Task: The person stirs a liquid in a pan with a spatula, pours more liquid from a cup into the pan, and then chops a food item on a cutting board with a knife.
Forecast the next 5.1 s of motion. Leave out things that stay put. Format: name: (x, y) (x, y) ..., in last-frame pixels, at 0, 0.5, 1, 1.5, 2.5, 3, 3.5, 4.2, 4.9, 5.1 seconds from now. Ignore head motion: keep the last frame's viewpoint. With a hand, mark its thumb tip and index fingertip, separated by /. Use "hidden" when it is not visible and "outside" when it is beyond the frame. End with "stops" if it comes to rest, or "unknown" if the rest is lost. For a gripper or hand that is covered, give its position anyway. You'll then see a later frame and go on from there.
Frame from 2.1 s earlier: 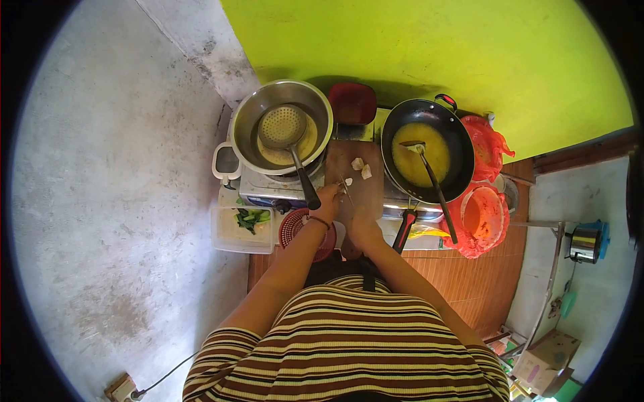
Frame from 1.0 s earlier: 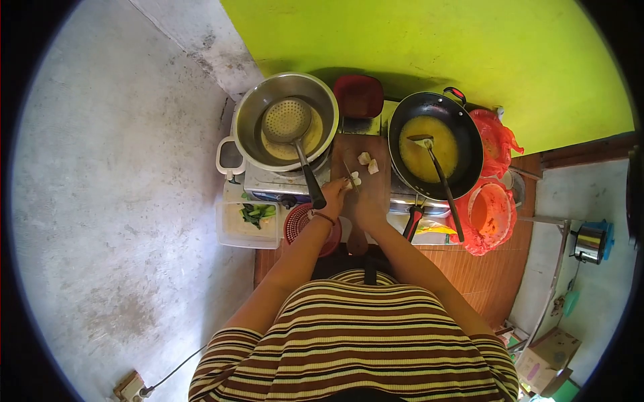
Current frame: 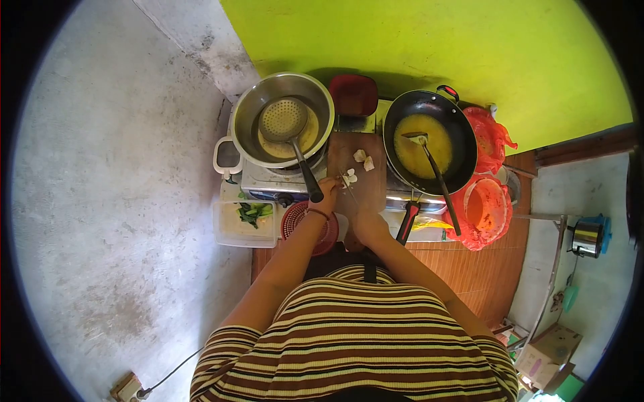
kitchen knife: (351, 194) (351, 194) (350, 190) (351, 190) (350, 177) (350, 167) (352, 167) (351, 178) (352, 179) (350, 173)
left hand: (337, 185)/(340, 182) (334, 186)/(336, 181) (338, 183)/(337, 181) (340, 182)/(337, 181) (342, 178)/(340, 175) (366, 210)/(341, 178) (362, 199)/(341, 175) (345, 177)/(343, 175) stops
right hand: (359, 216)/(364, 214) (356, 215)/(362, 211) (352, 212)/(360, 207) (351, 211)/(358, 206) (356, 202)/(352, 174) (354, 194)/(356, 173) (358, 195)/(356, 168) (355, 199)/(359, 193) (353, 197)/(356, 192) (354, 193)/(357, 189)

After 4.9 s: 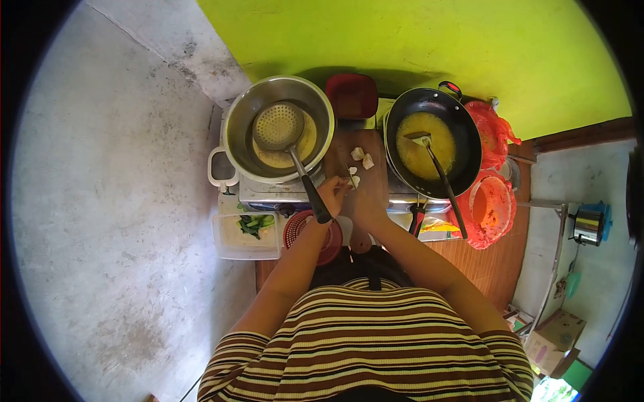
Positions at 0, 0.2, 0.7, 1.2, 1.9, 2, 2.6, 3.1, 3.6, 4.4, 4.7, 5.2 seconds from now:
kitchen knife: (354, 185) (352, 180) (354, 179) (359, 187) (353, 183) (353, 183) (353, 183) (353, 183) (353, 183) (361, 203) stops
left hand: (346, 187)/(345, 181) (347, 187)/(345, 182) (347, 188)/(344, 182) (346, 194)/(342, 182) (352, 202)/(350, 194) (352, 201)/(350, 194) (346, 195)/(355, 193) (347, 193)/(355, 192) (350, 201)/(351, 192) (348, 189)/(346, 178) (344, 187)/(347, 182) (345, 189)/(348, 185)
right hand: (357, 204)/(359, 198) (358, 201)/(361, 196) (358, 201)/(365, 190) (359, 205)/(362, 183) (357, 212)/(353, 201) (357, 212)/(353, 201) (359, 211)/(354, 200) (361, 212)/(354, 199) (359, 214)/(355, 199) (367, 229)/(373, 219) (365, 230)/(374, 223) (365, 228)/(373, 225)

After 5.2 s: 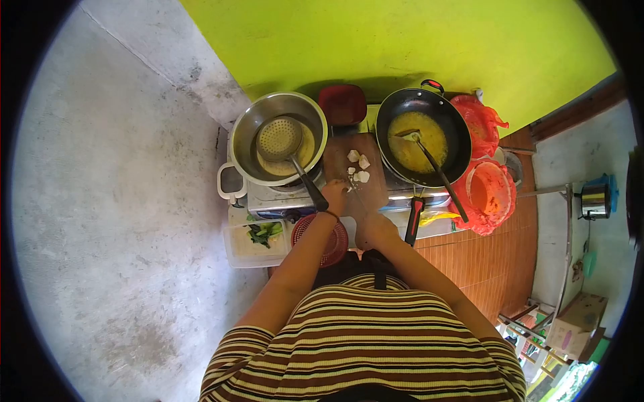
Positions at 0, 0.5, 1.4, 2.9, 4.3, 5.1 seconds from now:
right hand: (366, 221)/(374, 219) (363, 216)/(368, 214) (364, 217)/(370, 215) (360, 217)/(365, 213) (359, 211)/(363, 208) (360, 214)/(368, 210)

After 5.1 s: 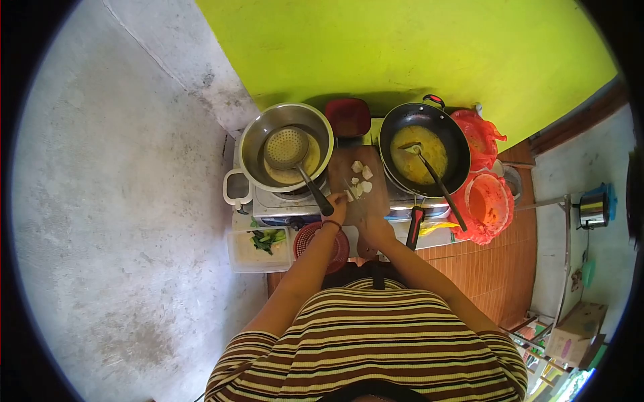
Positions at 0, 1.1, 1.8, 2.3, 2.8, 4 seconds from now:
left hand: (344, 197)/(344, 194) (350, 192)/(344, 203) (352, 184)/(345, 198) (351, 198)/(343, 196) (344, 203)/(345, 201) (342, 202)/(346, 199)

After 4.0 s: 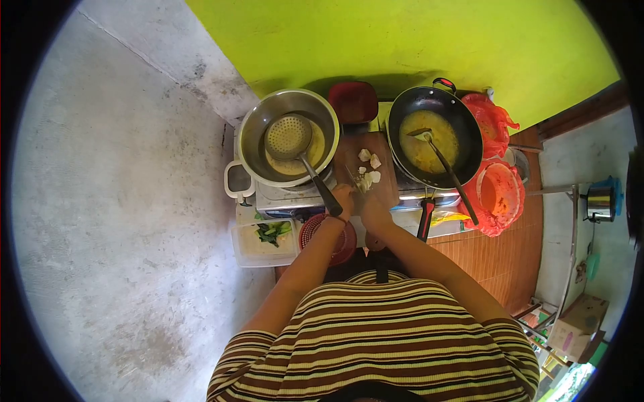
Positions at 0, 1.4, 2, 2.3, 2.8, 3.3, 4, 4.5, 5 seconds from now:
kitchen knife: (359, 189) (382, 185) (369, 203) (368, 204) (365, 205) (363, 202) stops
garlic clove: (375, 177) hidden (349, 188) (354, 188) (355, 189) (355, 187) stops
left hand: (349, 193)/(353, 189) (372, 175)/(370, 167) (348, 189)/(344, 186) (353, 193)/(349, 184) (351, 194)/(349, 189) (351, 192)/(350, 188) (352, 186)/(350, 178) stops
right hand: (367, 208)/(372, 205) (382, 210)/(391, 209) (372, 219)/(382, 217) (372, 221)/(382, 219) (373, 226)/(379, 226) (374, 225)/(378, 220) (372, 215)/(380, 214) (371, 224)/(378, 220) (371, 218)/(376, 214)

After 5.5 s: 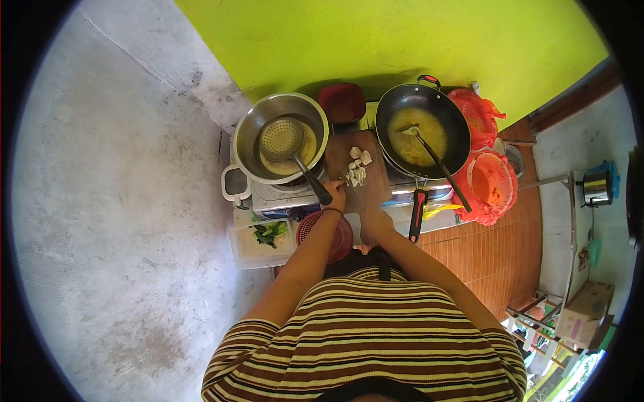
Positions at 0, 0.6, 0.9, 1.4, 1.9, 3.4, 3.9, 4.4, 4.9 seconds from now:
kitchen knife: (356, 195) (354, 195) (353, 191) (354, 195) (351, 193) (371, 189) (362, 204) (358, 204) (354, 203)
small garlic piece: hidden hidden hidden hidden hidden (351, 172) (344, 187) stops
left hand: (343, 185)/(341, 182) (342, 185)/(340, 181) (344, 183)/(341, 180) (341, 184)/(341, 182) (341, 184)/(340, 182) (353, 174)/(352, 172) (338, 186)/(336, 184) stops

